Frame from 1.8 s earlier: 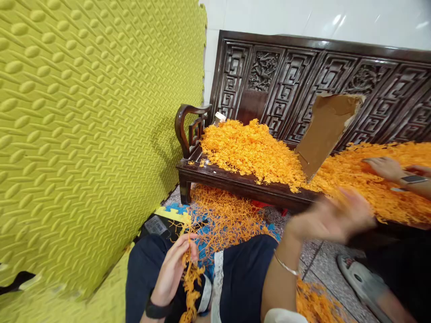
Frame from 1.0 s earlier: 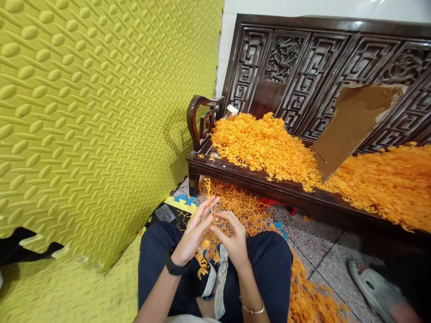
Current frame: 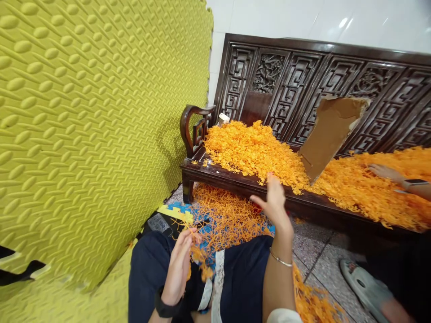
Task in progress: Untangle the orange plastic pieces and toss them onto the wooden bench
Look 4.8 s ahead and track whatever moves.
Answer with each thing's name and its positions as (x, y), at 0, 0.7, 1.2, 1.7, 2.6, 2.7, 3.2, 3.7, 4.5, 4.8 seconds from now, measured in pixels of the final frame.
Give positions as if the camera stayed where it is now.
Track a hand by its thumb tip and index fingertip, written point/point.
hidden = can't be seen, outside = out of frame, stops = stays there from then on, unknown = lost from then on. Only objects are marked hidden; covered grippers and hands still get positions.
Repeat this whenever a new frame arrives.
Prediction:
tangled orange plastic sprig: (197, 254) (200, 243) (231, 268) (178, 276) (215, 245) (217, 245) (213, 241) (210, 251) (230, 275) (203, 295)
small orange plastic piece: hidden hidden hidden hidden hidden hidden hidden hidden (263, 245) (402, 273)
left hand: (192, 239)/(195, 232) (189, 219)/(194, 216) (205, 249)/(203, 270) (162, 248)/(167, 250) (199, 226)/(195, 212) (201, 227)/(201, 217) (200, 230)/(202, 229) (202, 230)/(205, 226) (233, 278)/(227, 307) (193, 284)/(195, 312)
right hand: (249, 194)/(256, 186) (208, 235)/(207, 232) (265, 226)/(266, 229) (298, 184)/(310, 172) (221, 226)/(218, 234) (220, 226)/(218, 234) (229, 227)/(223, 227) (223, 240)/(218, 233) (266, 239)/(267, 241) (395, 268)/(386, 269)

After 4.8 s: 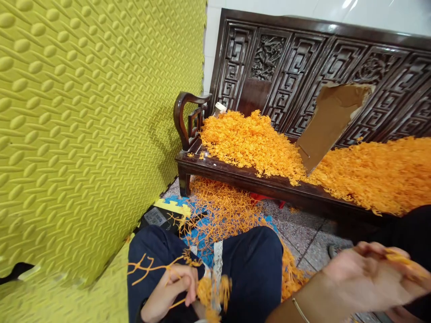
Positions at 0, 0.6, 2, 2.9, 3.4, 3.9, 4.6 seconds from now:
tangled orange plastic sprig: (202, 285) (195, 243) (200, 252) (204, 266) (198, 296) (178, 275) (188, 238)
small orange plastic piece: hidden hidden hidden (238, 230) (343, 241) hidden hidden
left hand: (192, 276)/(195, 301) (201, 229)/(207, 236) (186, 237)/(188, 255) (200, 259)/(196, 282) (198, 289)/(188, 313) (172, 259)/(169, 281) (178, 227)/(178, 243)
right hand: (392, 254)/(383, 255) (217, 229)/(209, 211) unknown

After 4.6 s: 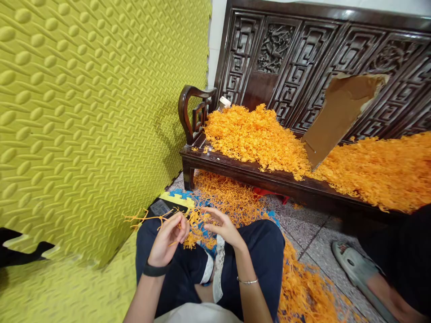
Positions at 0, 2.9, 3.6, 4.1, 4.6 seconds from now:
tangled orange plastic sprig: (192, 226) (190, 232) (200, 242) (227, 276) (179, 247)
left hand: (183, 215)/(182, 229) (187, 212)/(188, 222) (189, 235)/(185, 253) (214, 280)/(205, 303) (165, 233)/(163, 252)
right hand: (205, 227)/(202, 212) (212, 292)/(204, 302) (221, 220)/(219, 224) (292, 229)/(292, 230) (262, 151)/(269, 142)

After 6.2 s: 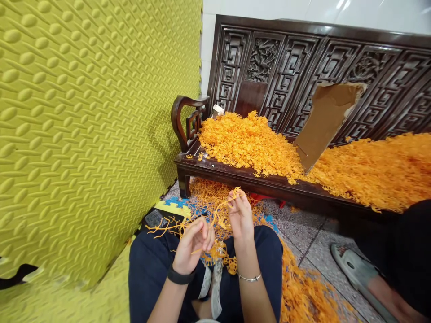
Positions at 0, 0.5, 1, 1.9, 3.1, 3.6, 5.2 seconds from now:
tangled orange plastic sprig: (217, 238) (244, 270) (193, 260) (214, 229) (187, 256) (191, 222) (215, 267)
left hand: (204, 221)/(203, 239) (249, 266)/(244, 287) (186, 233)/(185, 251) (206, 220)/(206, 237) (175, 230)/(176, 244) (177, 208)/(182, 218) (190, 254)/(175, 277)
right hand: (234, 196)/(236, 192) (290, 217)/(297, 220) (273, 168)/(273, 162) (227, 210)/(229, 205) unknown

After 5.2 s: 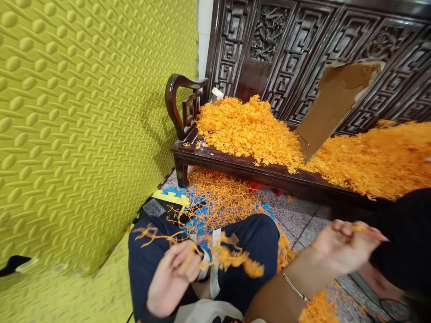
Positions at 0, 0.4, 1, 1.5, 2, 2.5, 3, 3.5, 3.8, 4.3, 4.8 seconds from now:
tangled orange plastic sprig: (215, 256) (186, 214) (207, 230) (231, 219) (216, 220) (224, 230) (206, 253) (194, 233) (197, 236) (227, 260) (185, 243)
small orange plastic piece: hidden hidden hidden hidden hidden hidden hidden hidden hidden (284, 214) (302, 92)
left hand: (189, 244)/(174, 266) (163, 222)/(153, 240) (199, 256)/(198, 263) (162, 233)/(172, 221) (211, 221)/(211, 229) (229, 237)/(228, 250) (214, 254)/(215, 266) (207, 232)/(209, 224) (210, 237)/(216, 233) (230, 264)/(235, 261) (197, 241)/(201, 236)

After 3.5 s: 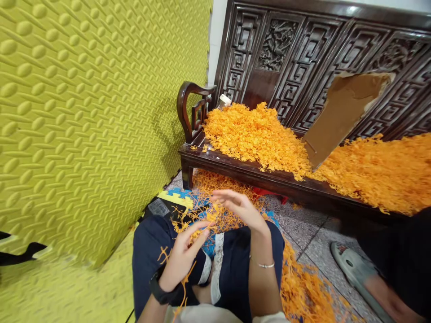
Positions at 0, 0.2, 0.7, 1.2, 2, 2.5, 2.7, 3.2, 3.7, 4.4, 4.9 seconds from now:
tangled orange plastic sprig: (199, 233) (200, 236) (230, 263) (189, 243) (201, 236) (232, 240) (224, 261) (194, 246) (200, 233) (236, 257) (197, 235)
small orange plastic piece: hidden hidden (288, 220) (309, 101) hidden hidden hidden hidden hidden hidden hidden
left hand: (211, 232)/(213, 225) (214, 238)/(220, 235) (233, 266)/(237, 265) (200, 241)/(204, 238) (211, 237)/(216, 233) (237, 248)/(245, 244) (227, 264)/(233, 262) (205, 249)/(211, 246) (211, 231)/(213, 229) (238, 256)/(247, 259) (203, 237)/(209, 234)
right hand: (222, 200)/(215, 194) (223, 209)/(223, 212) (299, 212)/(296, 216) (276, 149)/(285, 135) (215, 227)/(212, 216) (262, 219)/(263, 219) unknown

